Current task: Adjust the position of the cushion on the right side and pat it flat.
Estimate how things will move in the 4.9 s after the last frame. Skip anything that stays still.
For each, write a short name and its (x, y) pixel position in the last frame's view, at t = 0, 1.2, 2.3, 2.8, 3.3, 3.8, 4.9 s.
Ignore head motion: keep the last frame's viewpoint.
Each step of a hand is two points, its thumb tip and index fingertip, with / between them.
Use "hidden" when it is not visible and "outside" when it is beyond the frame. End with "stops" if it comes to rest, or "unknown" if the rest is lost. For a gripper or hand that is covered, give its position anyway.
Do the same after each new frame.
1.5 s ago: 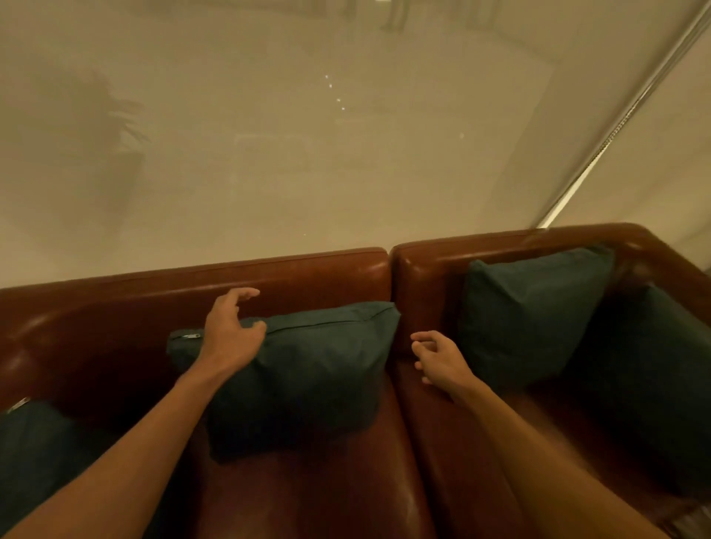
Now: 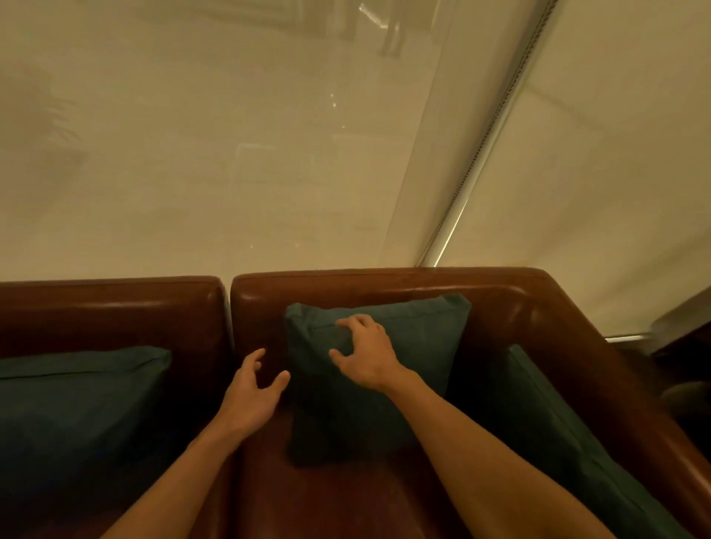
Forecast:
dark teal cushion: (372, 378) (374, 385) (337, 387) (303, 398) (295, 405) stops
left hand: (286, 371)/(263, 348) (259, 429)/(231, 406) (232, 355)/(239, 355) (210, 389)/(192, 385) (229, 430)/(212, 415) (287, 467)/(284, 443) (537, 472)/(513, 444)
right hand: (329, 350)/(339, 321) (340, 354)/(348, 358) (414, 339)/(409, 346) (383, 365)/(378, 365) (397, 401)/(393, 401) (423, 489)/(411, 479) (565, 436)/(588, 404)

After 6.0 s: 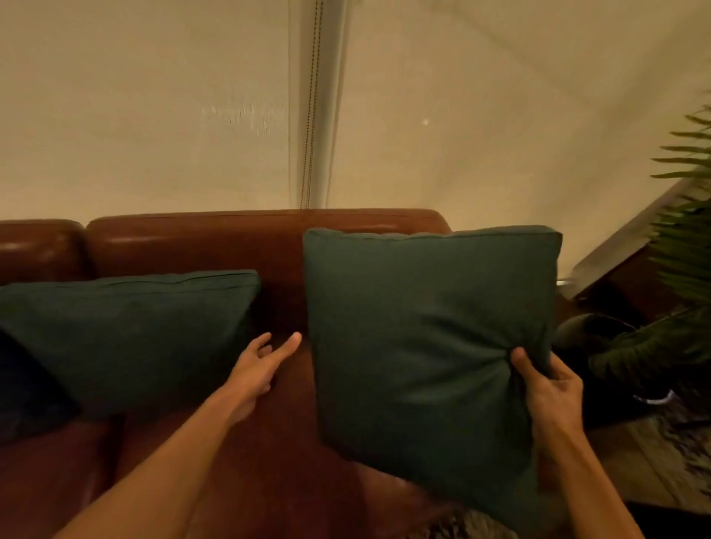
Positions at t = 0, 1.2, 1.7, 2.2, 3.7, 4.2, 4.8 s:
dark teal cushion: (431, 361) (321, 345) (376, 394) (392, 362) (406, 356) (421, 373) (429, 397)
left hand: (297, 332)/(273, 330) (365, 330)/(341, 336) (384, 378)/(365, 344) (299, 268)/(251, 274) (380, 287)/(366, 279) (403, 311)/(381, 294) (399, 339)/(384, 314)
right hand: (509, 346)/(507, 346) (459, 300)/(491, 265) (447, 310)/(456, 309) (500, 318)/(494, 324) (457, 401)/(476, 386) (458, 431)/(484, 425) (481, 465)/(498, 458)

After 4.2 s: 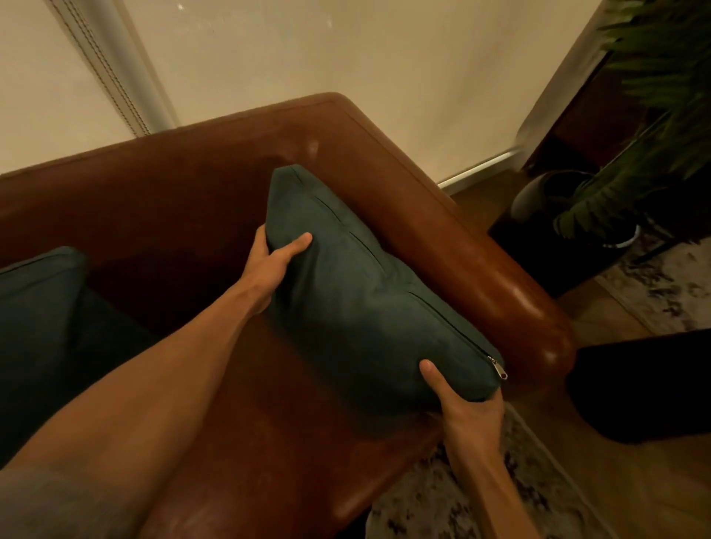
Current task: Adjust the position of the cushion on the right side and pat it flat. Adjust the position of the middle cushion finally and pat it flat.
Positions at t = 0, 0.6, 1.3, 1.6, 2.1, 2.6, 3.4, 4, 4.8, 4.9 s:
dark teal cushion: (47, 328) (47, 328) (47, 328) (47, 328) (47, 328) (47, 328) outside outside (50, 343) (55, 340)
dark teal cushion: (367, 306) (382, 331) (337, 283) stops
left hand: (313, 235)/(284, 222) (319, 274)/(295, 247) (128, 309)/(100, 269) outside outside outside outside outside outside outside
right hand: (421, 370)/(454, 345) (458, 408)/(480, 380) (218, 294)/(213, 267) (48, 351)/(46, 315) outside outside (1, 308)/(71, 301) (21, 299)/(84, 301) (75, 247)/(111, 272) (82, 249)/(110, 272)

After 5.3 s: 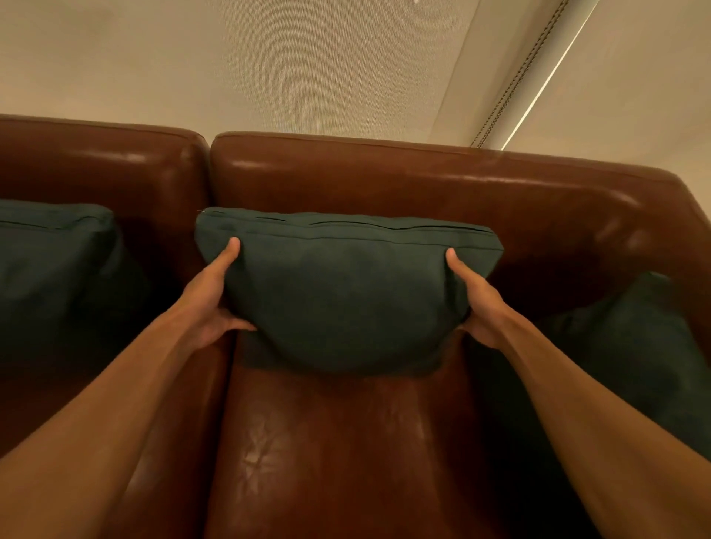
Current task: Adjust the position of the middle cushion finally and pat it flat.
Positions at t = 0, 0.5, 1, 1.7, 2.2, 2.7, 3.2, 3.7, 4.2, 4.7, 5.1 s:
dark teal cushion: (61, 286) (61, 286) (61, 286) (61, 286) (61, 286) (25, 285) (25, 284) (36, 282) (47, 281) (23, 284) (29, 287)
left hand: (245, 243)/(250, 256) (230, 264)/(218, 267) (93, 317)/(93, 304) outside outside outside outside outside outside outside outside
right hand: (440, 250)/(422, 265) (462, 281)/(470, 283) (367, 352)/(361, 355) (4, 290)/(2, 297) outside outside/(98, 263) (7, 268)/(102, 262) (30, 261)/(93, 261) (55, 265)/(128, 266) outside/(123, 271) outside

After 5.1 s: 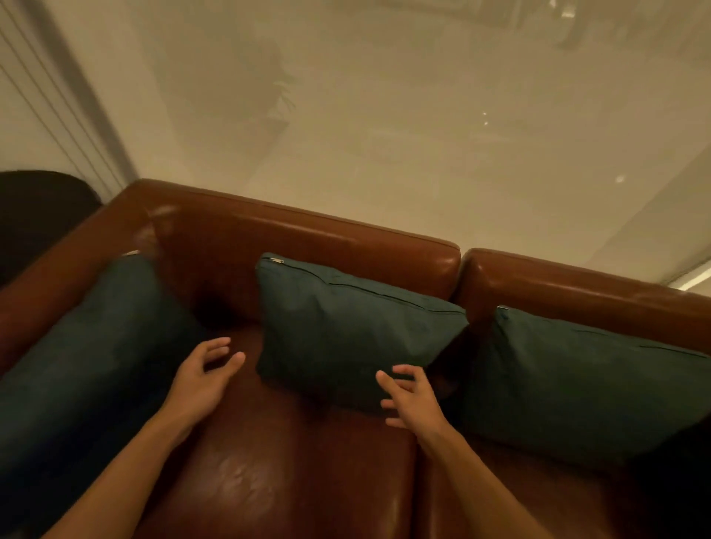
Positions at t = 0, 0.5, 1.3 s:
left hand: (240, 351)/(232, 338) (58, 376)/(46, 355) outside/(8, 418)
right hand: (379, 372)/(391, 371) (200, 402)/(206, 405) outside/(69, 416)

